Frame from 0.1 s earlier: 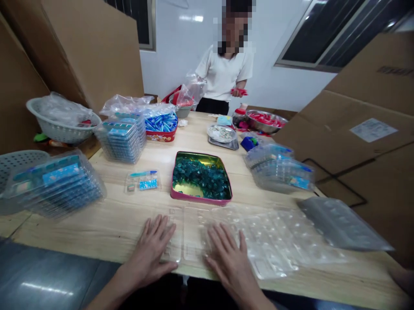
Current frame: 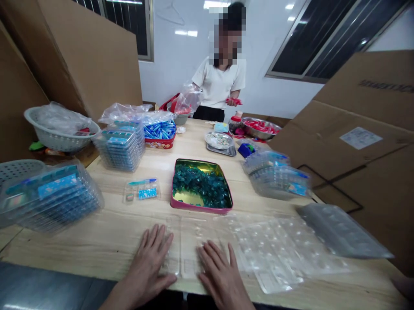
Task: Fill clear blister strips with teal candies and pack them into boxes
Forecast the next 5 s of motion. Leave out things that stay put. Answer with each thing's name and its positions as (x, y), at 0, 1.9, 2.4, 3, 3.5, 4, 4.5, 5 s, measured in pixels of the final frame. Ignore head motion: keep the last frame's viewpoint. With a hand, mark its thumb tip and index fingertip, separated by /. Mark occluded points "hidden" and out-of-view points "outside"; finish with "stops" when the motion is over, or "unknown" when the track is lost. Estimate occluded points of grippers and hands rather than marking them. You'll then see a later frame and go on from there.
teal square candy: hidden hidden hidden hidden (180, 195) (171, 221) (169, 227) (168, 227)
left hand: (168, 277)/(174, 236) (170, 219)/(173, 217) (172, 220)/(175, 222) (171, 212)/(172, 212) (171, 209)/(173, 212) (171, 222)/(170, 227) (166, 228)/(168, 231) (168, 231)/(172, 230)
right hand: (204, 272)/(197, 249) (173, 216)/(171, 222) (184, 199)/(179, 202) (186, 198)/(183, 199) (183, 195)/(184, 195) (173, 221)/(172, 218) (175, 227)/(174, 232) (182, 201)/(178, 204)

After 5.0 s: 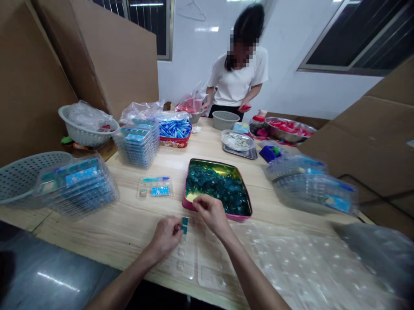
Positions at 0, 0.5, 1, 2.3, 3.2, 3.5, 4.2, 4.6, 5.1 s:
teal square candy: hidden hidden (188, 221) (177, 235) stops
teal square candy: hidden hidden hidden hidden hidden (178, 228) (179, 245) (179, 244) (176, 246)
left hand: (178, 232)/(183, 232) (177, 222)/(176, 227) (189, 224)/(189, 219) (173, 236)/(177, 238) (165, 225)/(167, 226) (181, 237)/(181, 227) (178, 252)/(175, 248) (177, 252)/(175, 246) (170, 246)/(176, 247)
right hand: (195, 203)/(191, 205) (193, 194)/(190, 191) (188, 229)/(190, 221) (194, 200)/(190, 201) (195, 195)/(193, 196) (178, 230)/(180, 228) (178, 249)/(179, 243) (177, 248)/(182, 244) (180, 246)/(177, 252)

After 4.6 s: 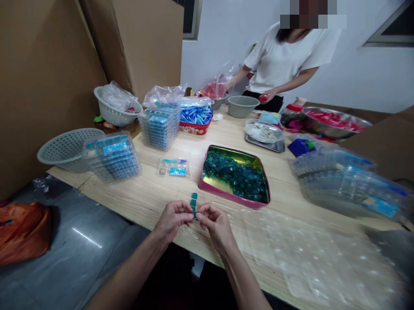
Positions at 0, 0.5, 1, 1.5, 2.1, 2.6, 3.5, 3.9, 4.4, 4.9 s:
clear blister strip: (189, 220) (189, 220) (189, 220) (189, 220) (189, 220) (189, 220) (176, 223) (171, 175) (175, 168) (165, 155)
clear tray with blue pen and card: (173, 168) (173, 168) (173, 168) (173, 168) (173, 168) (173, 168) (173, 168) (173, 168) (174, 171) (164, 159)
teal square candy: (195, 195) (195, 195) (195, 195) (195, 195) (195, 195) (195, 195) (195, 195) (189, 172) (187, 166) (182, 150)
teal square candy: (193, 202) (193, 202) (193, 202) (193, 202) (193, 202) (193, 202) (193, 202) (181, 174) (182, 166) (176, 151)
teal square candy: (192, 210) (192, 210) (192, 210) (192, 210) (192, 210) (192, 210) (192, 210) (174, 175) (177, 166) (170, 152)
teal square candy: (195, 214) (190, 219) (191, 219) (191, 219) (191, 219) (191, 219) (191, 219) (166, 176) (171, 166) (162, 153)
teal square candy: hidden hidden hidden hidden (199, 222) (186, 228) (171, 244) (153, 177) (163, 165) (147, 152)
left hand: (195, 218)/(193, 214) (186, 216)/(191, 218) (188, 221)/(192, 223) (189, 212)/(191, 215) (183, 206)/(183, 209) (178, 219)/(184, 218) (166, 251)/(178, 242) (151, 181)/(154, 176) (161, 167)/(162, 167) (147, 163)/(142, 147)
right hand: (194, 215)/(199, 214) (196, 218)/(192, 222) (205, 205)/(200, 208) (211, 177)/(203, 174) (203, 223)/(201, 221) (194, 231)/(188, 231) (206, 235)/(186, 212) (185, 173)/(184, 167) (187, 164)/(187, 163) (175, 148)/(176, 143)

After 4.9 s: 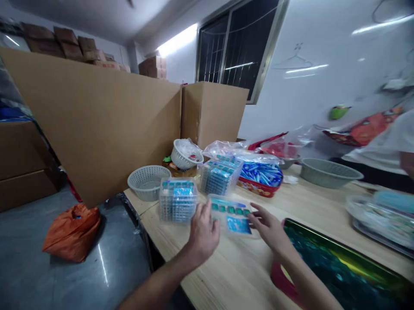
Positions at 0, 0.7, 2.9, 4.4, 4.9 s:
clear blister strip: (229, 214) (176, 186) hidden hidden hidden
clear tray with blue pen and card: (232, 220) (178, 191) hidden hidden hidden
stack of filled clear trays: (178, 201) (177, 205) hidden (219, 177) (219, 177)
stack of clear trays with blue pens: hidden hidden hidden (240, 234) (233, 228)
left hand: (214, 220)/(212, 201) (167, 188)/(161, 183) unknown
right hand: (244, 212)/(243, 204) (193, 184)/(194, 182) unknown

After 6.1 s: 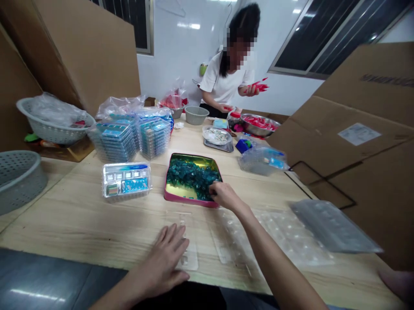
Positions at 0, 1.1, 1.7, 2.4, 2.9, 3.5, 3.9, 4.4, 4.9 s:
clear blister strip: (179, 241) (167, 248) stops
teal square candy: hidden (180, 212) (176, 218) (178, 218) (174, 218) stops
teal square candy: hidden hidden hidden hidden hidden (177, 218) (175, 228) (173, 227) (171, 226)
left hand: (182, 281)/(191, 245) (182, 214)/(180, 209) (175, 217)/(176, 213) (176, 220)/(181, 224) (176, 221)/(180, 221) (181, 220)/(182, 213) (172, 226)/(177, 224) (173, 227)/(179, 228) (175, 231)/(178, 230)
right hand: (215, 195)/(210, 197) (182, 212)/(184, 211) (179, 219)/(183, 219) (188, 217)/(184, 218) (193, 183)/(189, 185) (182, 220)/(186, 217) (182, 232)/(180, 232) (182, 230)/(177, 234) (191, 184)/(188, 185)

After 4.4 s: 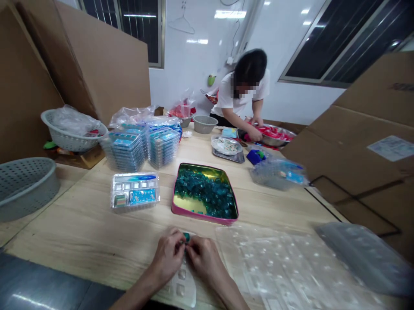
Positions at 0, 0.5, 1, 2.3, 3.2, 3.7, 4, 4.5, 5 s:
teal square candy: hidden hidden (188, 223) (181, 260) (183, 251) (183, 251) (183, 251) (183, 251) hidden
teal square candy: hidden hidden hidden hidden (190, 191) (182, 235) (183, 255) (183, 263) (188, 255)
left hand: (181, 245)/(187, 247) (182, 250)/(187, 249) (186, 224)/(186, 220) (178, 263)/(181, 267) (175, 239)/(178, 230) (183, 239)/(181, 234) (184, 257)/(181, 249) (184, 267)/(183, 258) (184, 253)/(185, 252)
right hand: (190, 249)/(185, 254) (201, 197)/(197, 198) (192, 225)/(191, 230) (187, 261)/(182, 267) (190, 193)/(188, 191) (181, 246)/(184, 240) (188, 255)/(186, 251) (184, 272)/(188, 261) (190, 256)/(195, 252)

